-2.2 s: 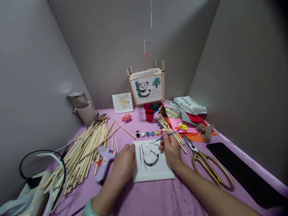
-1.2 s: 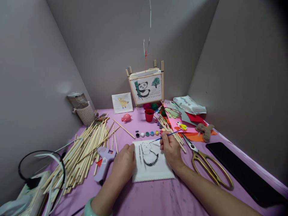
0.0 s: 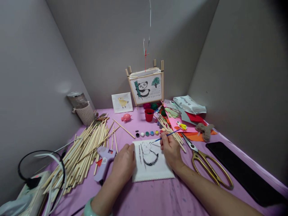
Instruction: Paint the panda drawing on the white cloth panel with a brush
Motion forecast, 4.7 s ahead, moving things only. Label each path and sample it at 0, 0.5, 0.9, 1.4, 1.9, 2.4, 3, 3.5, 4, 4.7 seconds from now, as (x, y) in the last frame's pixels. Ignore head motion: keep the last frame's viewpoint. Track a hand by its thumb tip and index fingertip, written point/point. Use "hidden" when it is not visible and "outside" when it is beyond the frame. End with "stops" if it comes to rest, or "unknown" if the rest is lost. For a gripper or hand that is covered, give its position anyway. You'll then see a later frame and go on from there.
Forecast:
thin blue paintbrush: (165, 136) (165, 136) (162, 133) (147, 131) (164, 133) (165, 135) (165, 136) (165, 135) (165, 136) (163, 137)

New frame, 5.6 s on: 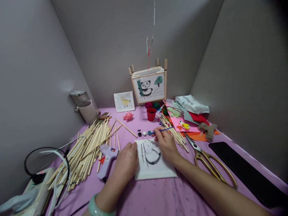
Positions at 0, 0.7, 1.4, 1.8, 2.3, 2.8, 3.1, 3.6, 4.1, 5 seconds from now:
thin blue paintbrush: (160, 131) (150, 129) (163, 136) stops
right hand: (156, 129)/(154, 133) (148, 128)/(145, 133) (162, 132)/(159, 136) (160, 133)/(157, 137) stops

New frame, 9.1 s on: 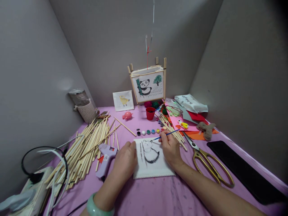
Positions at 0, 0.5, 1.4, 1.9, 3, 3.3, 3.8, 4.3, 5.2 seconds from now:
thin blue paintbrush: (165, 135) (164, 136) (164, 136) (164, 137) (151, 128) (149, 128) (154, 129) (161, 138) (159, 138)
right hand: (163, 132)/(160, 136) (162, 133)/(159, 136) (163, 133)/(159, 136) (162, 134)/(158, 137) (150, 127)/(148, 130) (146, 128)/(144, 131) (153, 127)/(151, 131) (158, 136)/(156, 137) (156, 136)/(154, 139)

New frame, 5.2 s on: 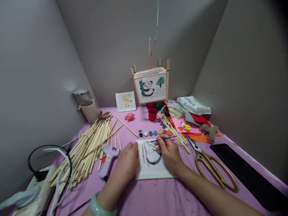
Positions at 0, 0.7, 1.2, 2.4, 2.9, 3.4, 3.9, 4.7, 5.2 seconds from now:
thin blue paintbrush: (162, 139) (161, 139) (161, 139) (160, 140) (160, 141) (160, 142) (160, 143) (161, 143) (171, 137)
right hand: (159, 138)/(157, 140) (157, 139)/(156, 141) (158, 139)/(156, 141) (157, 140)/(155, 145) (157, 140)/(155, 147) (156, 142)/(155, 148) (157, 142)/(156, 149) (159, 142)/(158, 148) (168, 133)/(166, 138)

